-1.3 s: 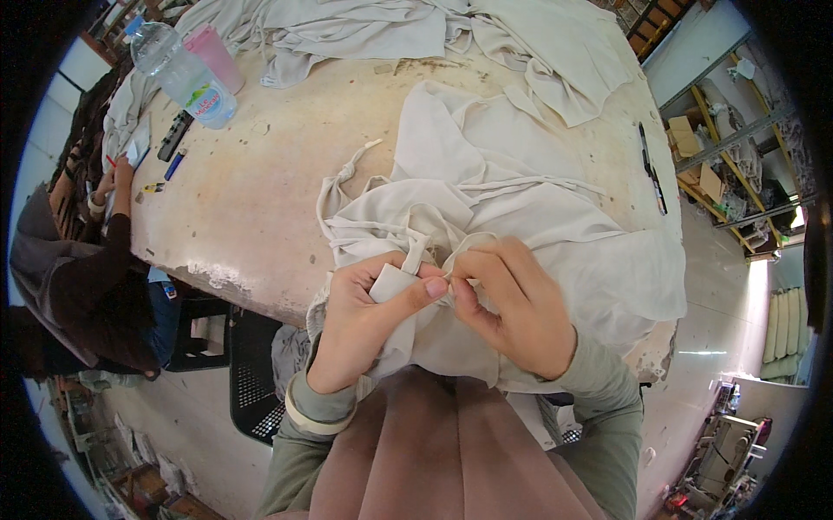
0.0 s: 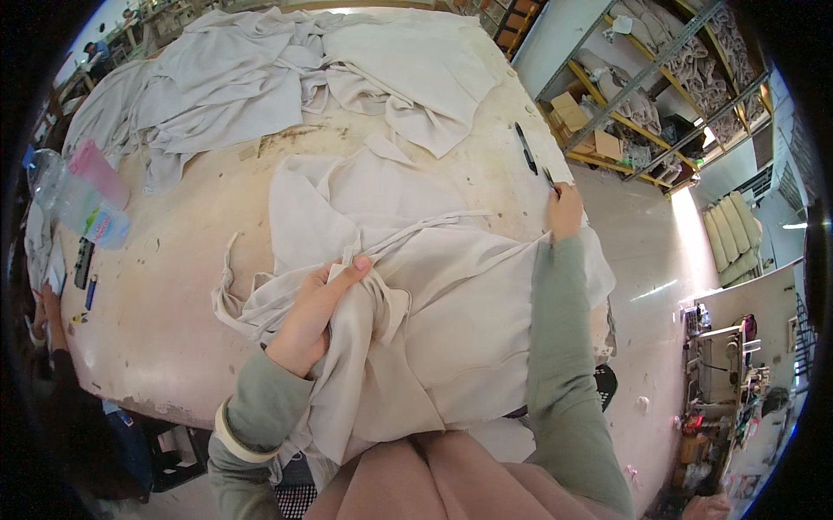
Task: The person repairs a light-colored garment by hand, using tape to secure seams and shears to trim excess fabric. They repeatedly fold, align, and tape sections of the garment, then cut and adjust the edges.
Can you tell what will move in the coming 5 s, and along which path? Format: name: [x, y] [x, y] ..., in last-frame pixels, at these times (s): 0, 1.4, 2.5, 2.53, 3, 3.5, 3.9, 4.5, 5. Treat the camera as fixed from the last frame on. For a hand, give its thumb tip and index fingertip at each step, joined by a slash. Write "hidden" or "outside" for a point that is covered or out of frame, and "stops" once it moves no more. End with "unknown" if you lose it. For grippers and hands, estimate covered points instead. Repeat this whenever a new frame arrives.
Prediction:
cream garment with tie straps: [410, 292] [389, 287] [391, 297] [391, 297] [392, 298] [402, 296] [381, 333] [325, 347] [335, 372]
black thread snips: [552, 183] [410, 281] [416, 284] [414, 284] [414, 288] [550, 196] [555, 208] stops
left hand: [366, 257]/[369, 267] [371, 278]/[374, 284] [370, 279]/[373, 285] [371, 279]/[373, 285] [371, 280]/[374, 286] [363, 278]/[385, 270] [164, 267]/[176, 237] [122, 369]/[124, 351] [302, 322]/[323, 308]
right hand: [554, 191]/[560, 185] [403, 294]/[407, 274] [408, 294]/[412, 274] [407, 295]/[411, 274] [409, 292]/[414, 273] [547, 191]/[557, 176] [372, 316]/[366, 297] [347, 351]/[355, 338] [352, 364]/[340, 336]

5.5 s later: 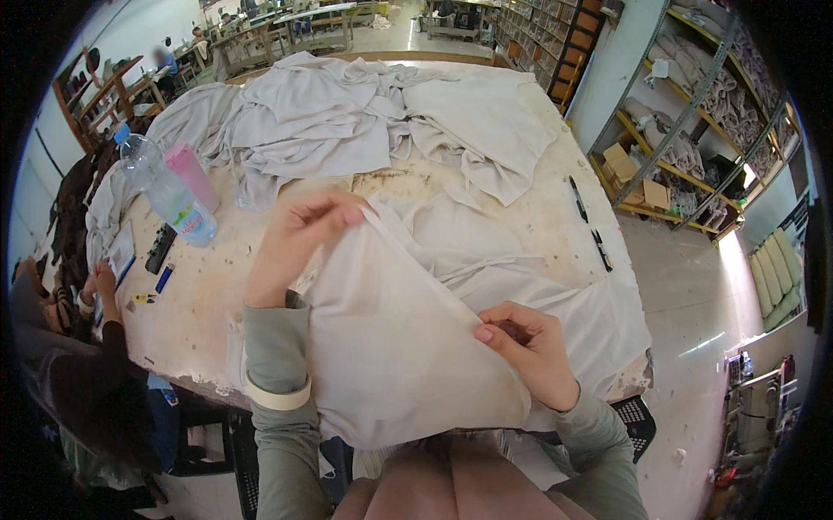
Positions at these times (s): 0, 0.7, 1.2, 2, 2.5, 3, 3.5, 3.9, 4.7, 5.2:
cream garment with tie straps: [423, 331] [403, 330] [408, 323] [434, 295] [443, 308] [438, 324] [439, 316] [431, 317] [425, 316] [434, 317]
left hand: [350, 216]/[360, 214] [185, 179]/[195, 169] [234, 180]/[224, 162] [266, 179]/[277, 178] [375, 233]/[369, 212] [448, 269]/[448, 264] [379, 213]/[378, 212] [329, 183]/[325, 172] [304, 176]/[307, 177] [389, 230]/[387, 236]
right hand: [476, 334]/[471, 325] [469, 328]/[468, 319] [488, 283]/[484, 273] [569, 231]/[566, 228] [525, 266]/[518, 254] [502, 282]/[499, 231] [496, 278]/[492, 274] [493, 273]/[489, 265] [498, 265]/[496, 264] [490, 273]/[487, 268]

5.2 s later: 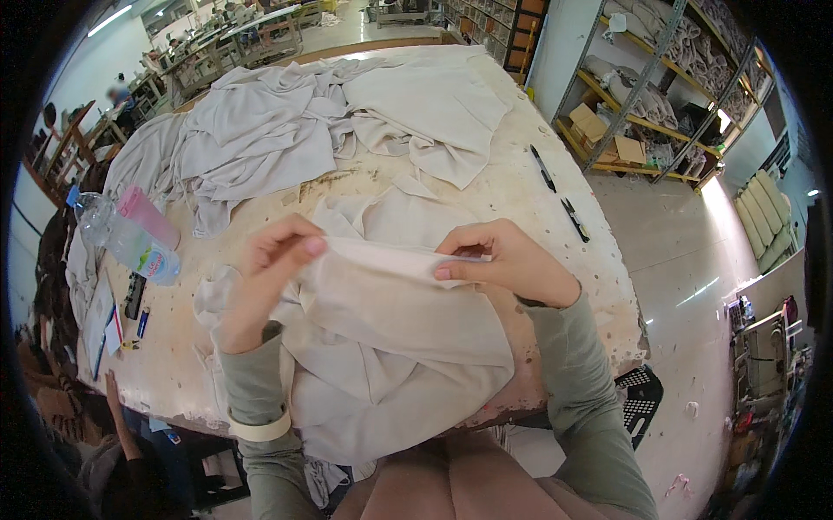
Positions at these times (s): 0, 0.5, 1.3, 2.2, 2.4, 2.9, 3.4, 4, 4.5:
cream garment with tie straps: [384, 331] [362, 327] [367, 366] [390, 359] [398, 324] [373, 369] [393, 351] [357, 358] [347, 357]
left hand: [320, 246]/[321, 252] [181, 220]/[194, 216] [393, 300]/[396, 280] [354, 275]/[358, 254] [294, 237]/[291, 217] [393, 272]/[389, 257] [342, 248]/[352, 240] [295, 223]/[279, 220] [288, 221]/[270, 219]
right hand: [439, 274]/[437, 267] [460, 245]/[458, 239] [451, 322]/[479, 313] [530, 276]/[510, 261] [544, 210]/[530, 199] [424, 289]/[420, 263] [502, 232]/[496, 226] [428, 332]/[409, 331] [412, 335]/[398, 339]

